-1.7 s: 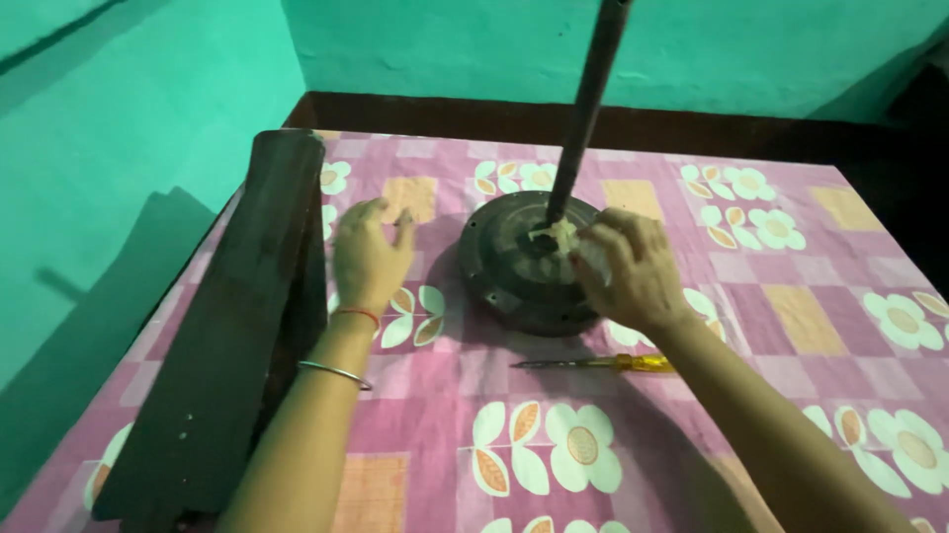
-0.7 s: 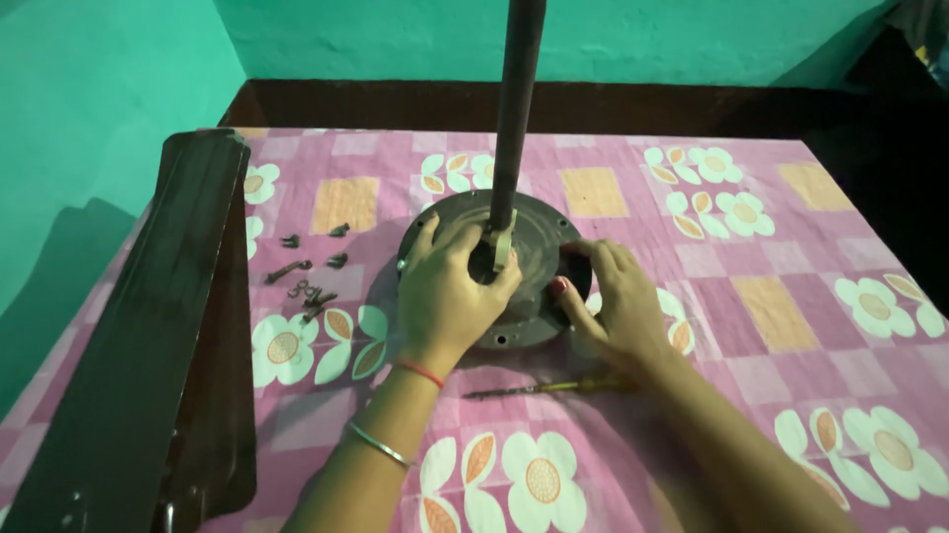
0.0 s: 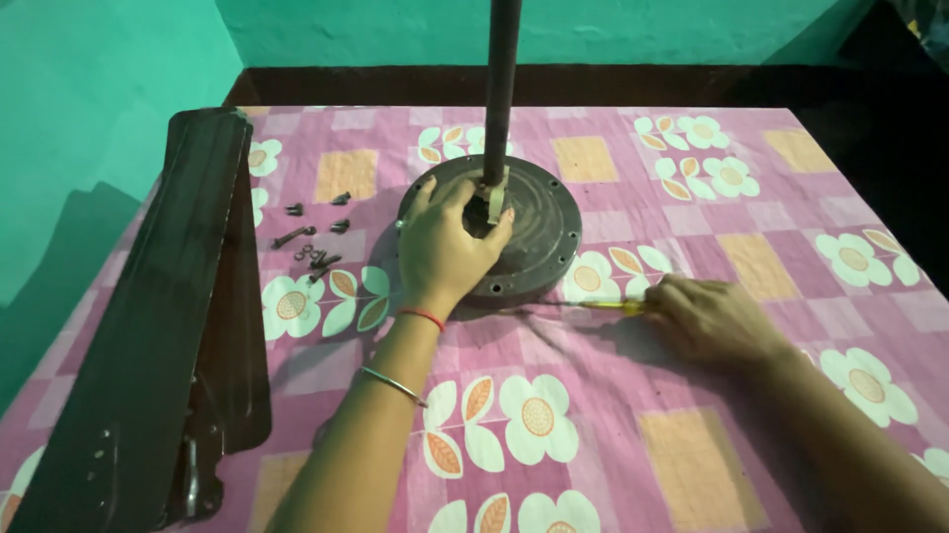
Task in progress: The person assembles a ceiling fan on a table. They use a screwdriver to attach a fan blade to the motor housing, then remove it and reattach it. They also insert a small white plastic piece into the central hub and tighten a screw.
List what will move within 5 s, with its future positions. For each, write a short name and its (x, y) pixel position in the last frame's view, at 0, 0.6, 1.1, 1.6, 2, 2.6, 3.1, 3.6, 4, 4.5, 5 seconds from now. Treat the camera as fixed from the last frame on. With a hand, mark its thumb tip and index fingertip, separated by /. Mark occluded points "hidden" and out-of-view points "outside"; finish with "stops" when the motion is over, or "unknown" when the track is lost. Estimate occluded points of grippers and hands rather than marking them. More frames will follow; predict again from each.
yellow-handled screwdriver: (611, 305) (626, 210) (570, 254) (579, 276) (582, 270) (575, 268) (576, 267) (575, 268) (567, 268) (566, 270) (559, 264)
left hand: (508, 210)/(491, 185) (510, 220)/(487, 182) (508, 218)/(478, 176) (495, 200)/(476, 172) (489, 195)/(479, 164) (487, 194)/(481, 180) (485, 191)/(478, 169) (487, 193)/(483, 162) (487, 195)/(499, 162) (488, 202)/(499, 169) (493, 204)/(502, 172)
right hand: (642, 324)/(638, 311) (653, 254)/(651, 240) (579, 284)/(582, 250) (590, 297)/(595, 266) (598, 291)/(600, 265) (597, 294)/(596, 269) (593, 293)/(595, 267) (591, 296)/(594, 269) (591, 293)/(590, 263) (582, 300)/(584, 275) (581, 293)/(578, 271)

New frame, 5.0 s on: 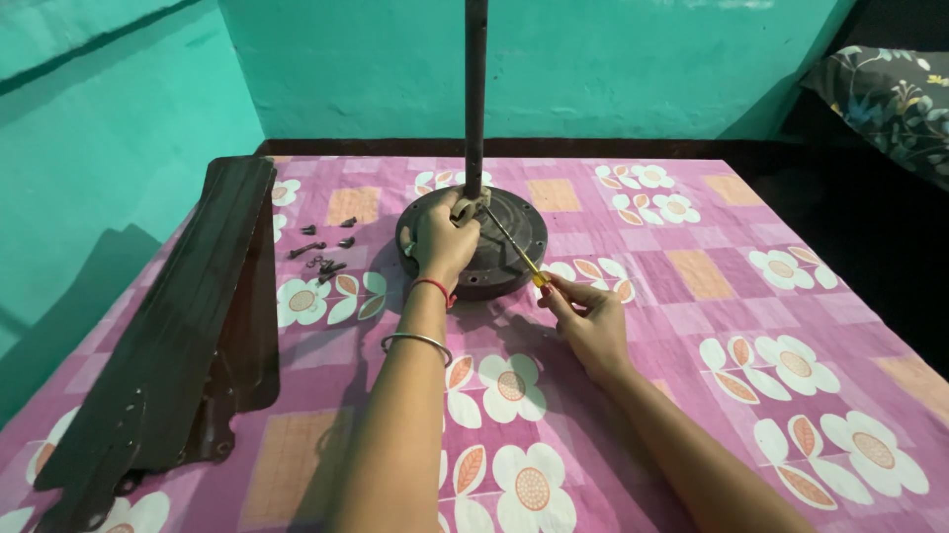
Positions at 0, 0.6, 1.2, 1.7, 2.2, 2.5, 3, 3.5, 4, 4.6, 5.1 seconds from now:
right hand: (549, 291)/(547, 276) (552, 292)/(548, 276) (554, 292)/(543, 281) (555, 291)/(542, 289) (545, 292)/(540, 281) (549, 291)/(545, 260) (556, 294)/(544, 294) (554, 296)/(541, 299) (553, 299)/(554, 282) stops

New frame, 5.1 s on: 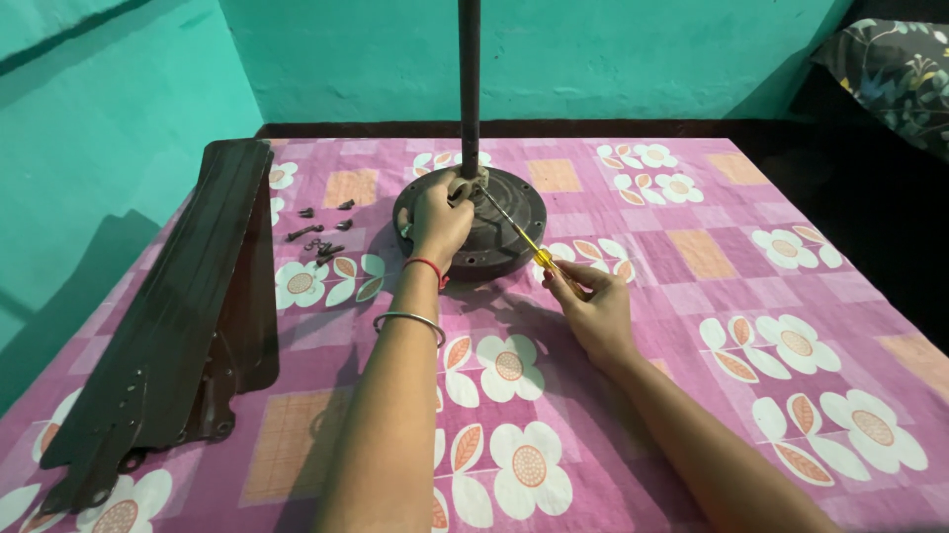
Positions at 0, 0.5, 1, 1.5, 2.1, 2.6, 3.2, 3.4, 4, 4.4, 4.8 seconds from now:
right hand: (553, 277)/(552, 266) (552, 275)/(553, 264) (548, 280)/(552, 266) (546, 277)/(549, 255) (550, 276)/(539, 277) (556, 273)/(541, 280) (557, 266)/(539, 283) (554, 273)/(551, 261) (555, 271)/(553, 260) (558, 271)/(557, 256) (559, 269)/(552, 266)

